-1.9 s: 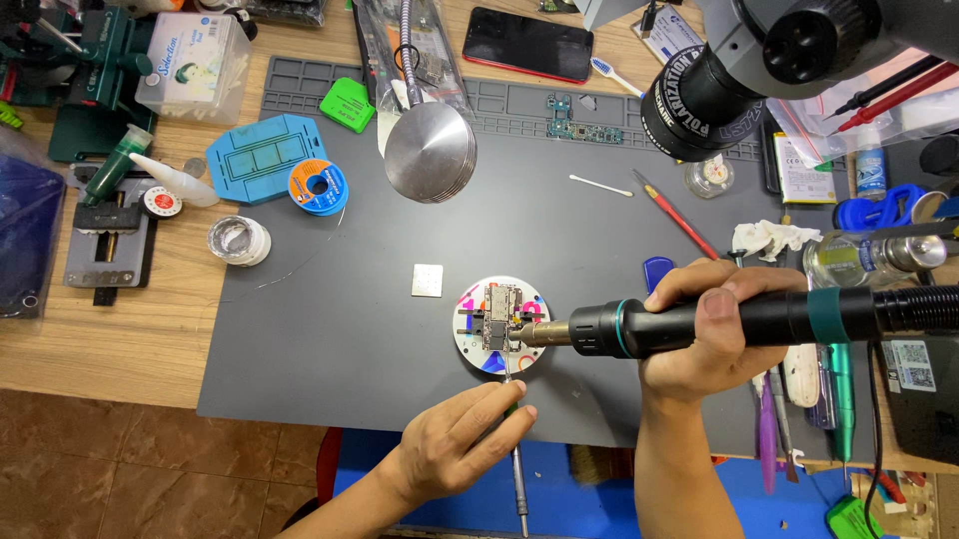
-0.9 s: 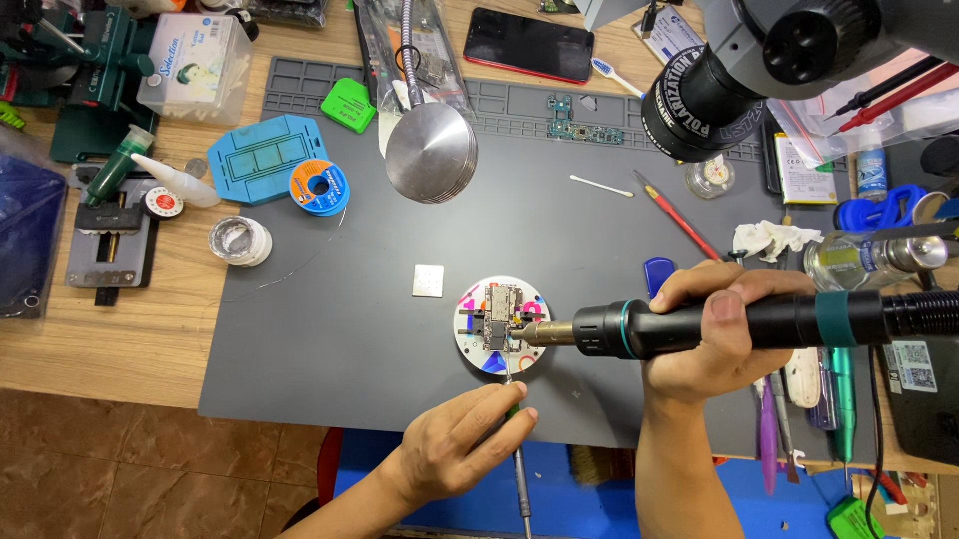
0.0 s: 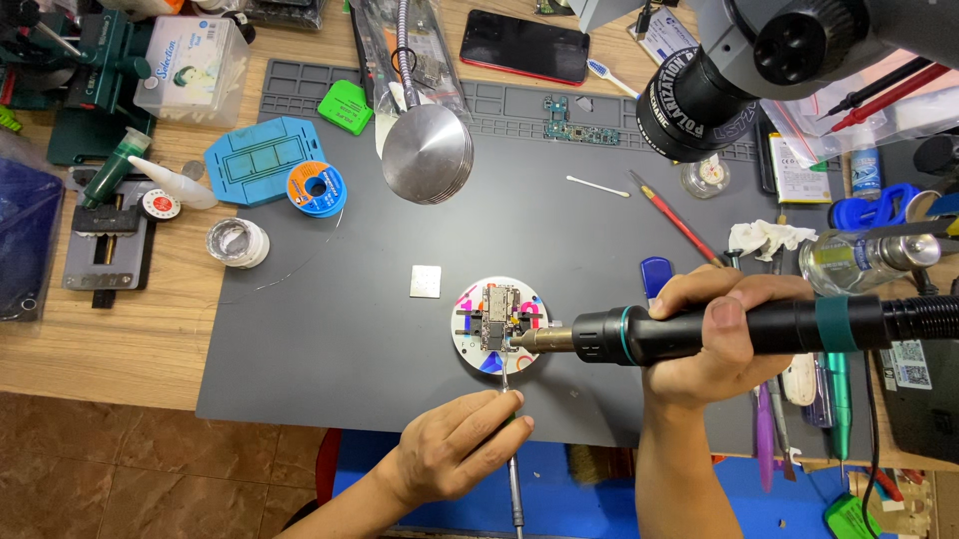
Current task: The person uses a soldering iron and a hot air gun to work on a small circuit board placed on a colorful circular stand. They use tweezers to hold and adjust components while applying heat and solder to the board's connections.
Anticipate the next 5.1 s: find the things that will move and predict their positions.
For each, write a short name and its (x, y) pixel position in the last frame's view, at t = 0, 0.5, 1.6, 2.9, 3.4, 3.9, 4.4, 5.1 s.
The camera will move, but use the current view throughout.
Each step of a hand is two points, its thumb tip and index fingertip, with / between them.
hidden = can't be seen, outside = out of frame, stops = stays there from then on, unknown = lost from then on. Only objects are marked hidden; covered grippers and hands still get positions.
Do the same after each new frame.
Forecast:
black and teal hot air gun: (725, 328) (850, 388) (699, 296) (694, 297) (734, 351) (752, 381) (728, 368) (719, 362)
metal precision knife with green grip: (509, 445) (402, 353) (422, 285) (410, 286) (397, 349) (503, 451) (502, 444) (502, 441)
left hand: (518, 421)/(524, 421) (435, 358)/(446, 332) (440, 299)/(441, 281) (427, 298)/(428, 288) (423, 351)/(419, 341) (511, 433)/(514, 437) (509, 423)/(512, 429) (509, 421)/(512, 424)
right hand: (720, 301)/(733, 294) outside/(874, 361) (695, 262)/(709, 260) (688, 266)/(708, 261) (755, 316)/(775, 316) (778, 349)/(795, 349) (755, 342)/(771, 336) (742, 335)/(757, 329)

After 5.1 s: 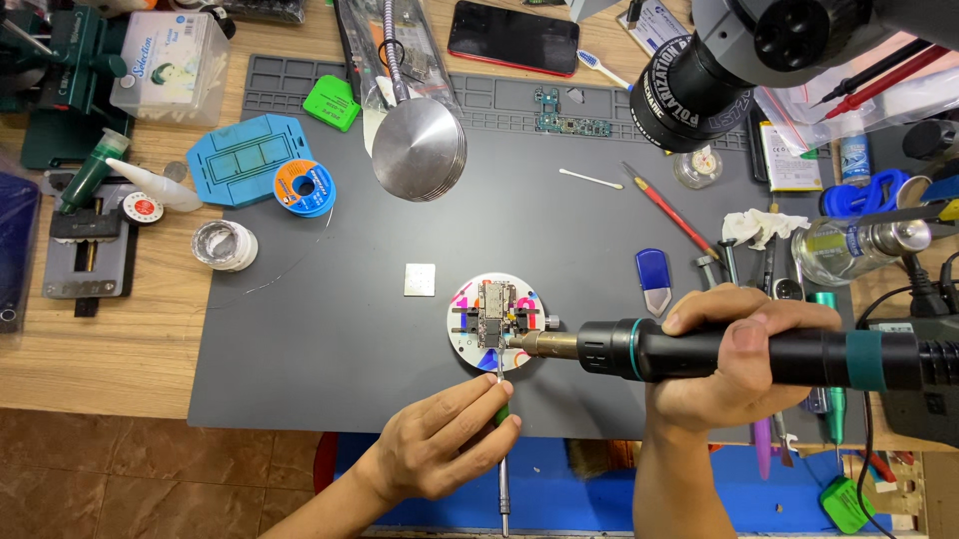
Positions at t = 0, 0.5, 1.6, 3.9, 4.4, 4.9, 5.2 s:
black and teal hot air gun: (719, 355) (717, 342) (717, 342) outside hidden hidden hidden
metal precision knife with green grip: (502, 440) (506, 444) (506, 444) (390, 358) (384, 361) (483, 444) (529, 460)
left hand: (509, 420)/(511, 422) (514, 422)/(517, 425) (513, 424)/(516, 426) (412, 354)/(406, 344) (405, 359)/(404, 346) (492, 436)/(504, 432) (532, 475)/(531, 472)
right hand: (743, 327)/(757, 320) (721, 311)/(738, 305) (723, 311)/(739, 306) outside unknown

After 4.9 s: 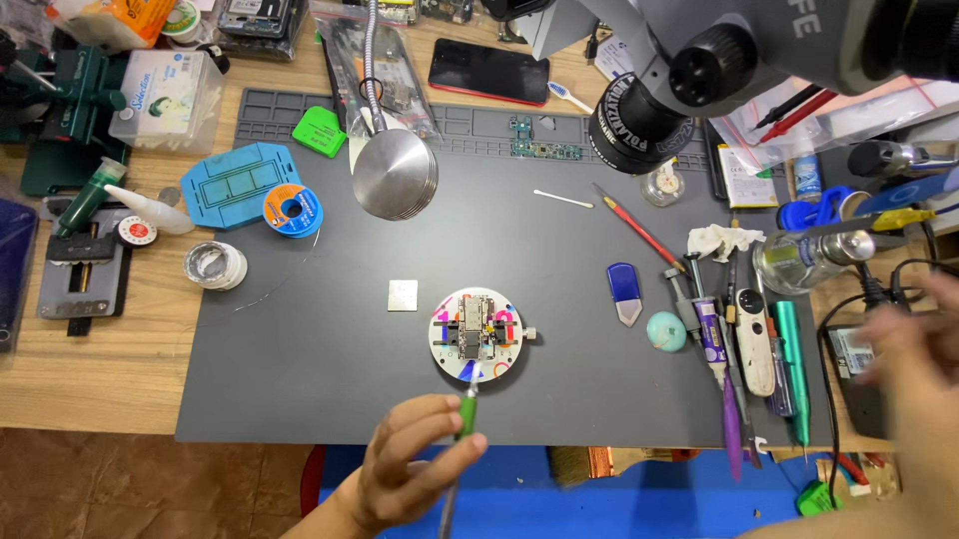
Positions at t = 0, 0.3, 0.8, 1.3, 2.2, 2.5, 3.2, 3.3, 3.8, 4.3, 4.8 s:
metal precision knife with green grip: (462, 446) (504, 460) (560, 416) (550, 416) (547, 410) (547, 411) (549, 409) (548, 408) (549, 409) (550, 407) (553, 402)
left hand: (471, 439)/(481, 434) (507, 474)/(505, 470) (475, 378)/(429, 304) stops
right hand: (796, 378)/(813, 298) (502, 427)/(467, 390) (507, 374)/(505, 360) stops

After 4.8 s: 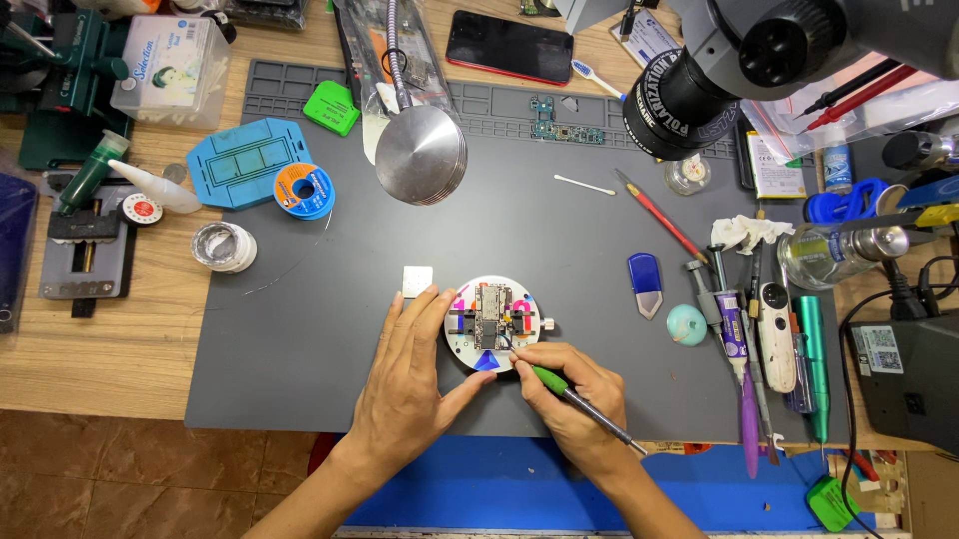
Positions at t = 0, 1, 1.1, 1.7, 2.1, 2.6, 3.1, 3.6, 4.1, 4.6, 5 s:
left hand: (491, 371)/(450, 297) (491, 371)/(449, 297) (491, 371)/(450, 297) (491, 371)/(450, 297) (490, 371)/(451, 297) (497, 366)/(477, 274) (496, 369)/(479, 273) (496, 368)/(478, 275) (496, 367)/(478, 273) (497, 367)/(477, 273) (505, 376)/(477, 285)

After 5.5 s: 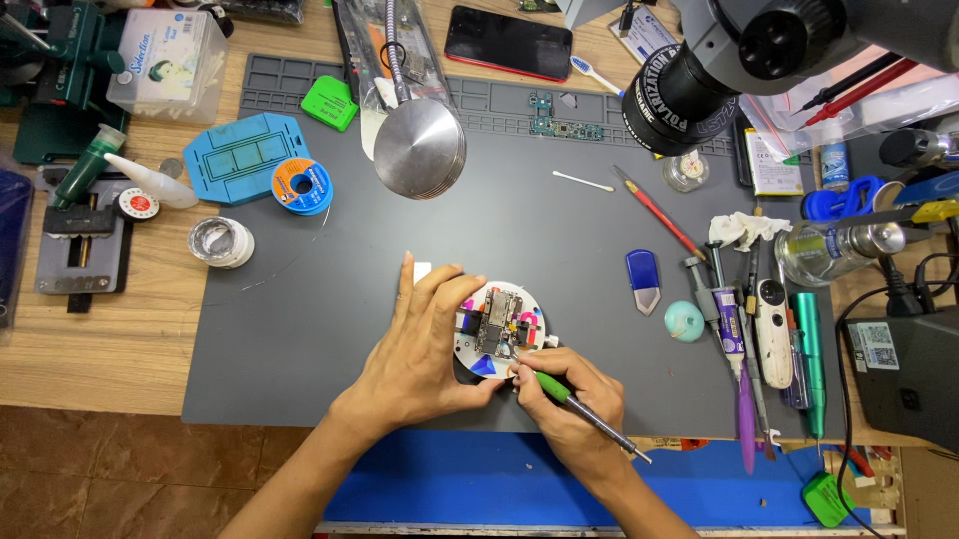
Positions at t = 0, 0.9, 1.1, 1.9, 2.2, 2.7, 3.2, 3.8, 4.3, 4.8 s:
metal precision knife with green grip: (577, 406) (577, 386) (573, 386) (573, 386) (572, 385) (576, 393) (577, 388) (564, 377) stops
colorful round stand with clamped circuit board: (498, 329) (487, 312) (488, 312) (488, 312) (487, 312) (488, 312) (480, 313) (473, 310) stops
left hand: (501, 379)/(481, 283) (507, 361)/(457, 271) (502, 363)/(466, 268) (498, 360)/(466, 268) (500, 358)/(467, 268) (500, 359)/(465, 267) (504, 362)/(458, 264) (494, 356)/(448, 267) stops
right hand: (523, 368)/(523, 362) (523, 353)/(520, 344) (518, 353)/(516, 343) (518, 353)/(515, 343) (518, 354)/(515, 345) (520, 360)/(520, 355) (533, 356)/(525, 344) (523, 348)/(520, 326) stops

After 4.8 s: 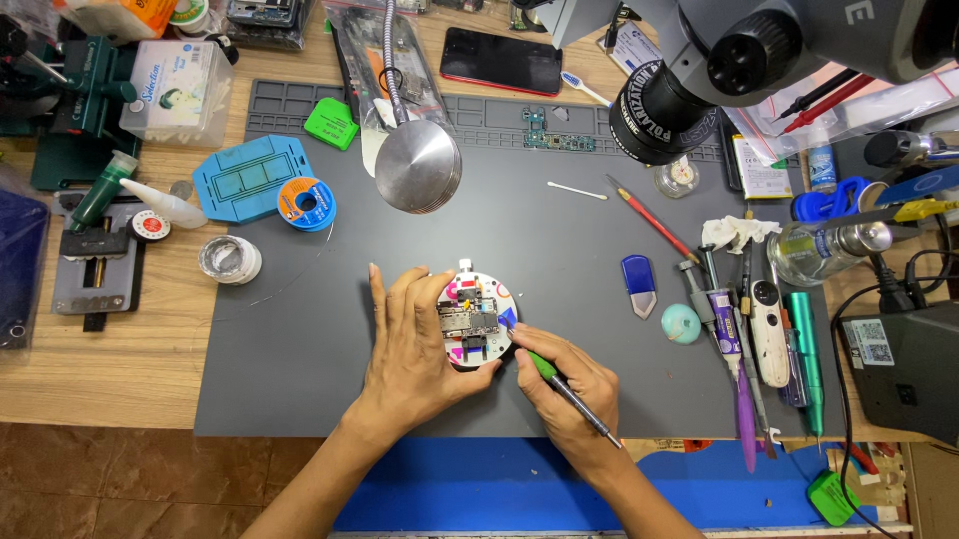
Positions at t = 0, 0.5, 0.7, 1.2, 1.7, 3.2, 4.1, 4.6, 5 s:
metal precision knife with green grip: (562, 386) (555, 394) (555, 402) (569, 389) (576, 382) (548, 368) (661, 378) (780, 326) (874, 339)
colorful round stand with clamped circuit board: (472, 319) (471, 319) (470, 320) (470, 319) (473, 321) (477, 323) (490, 332) (498, 333) (498, 333)
left hand: (496, 362)/(447, 276) (496, 362)/(448, 276) (497, 361)/(448, 278) (487, 369)/(463, 278) (492, 371)/(450, 279) (491, 369)/(452, 283) (508, 385)/(463, 290) (484, 352)/(454, 290) (435, 320)/(427, 289)
right hand: (520, 356)/(514, 337) (518, 360)/(512, 345) (519, 366)/(513, 351) (532, 357)/(526, 338) (537, 354)/(538, 335) (510, 338)/(509, 321) (640, 332)/(636, 314) (763, 285)/(754, 266) (868, 289)/(849, 260)

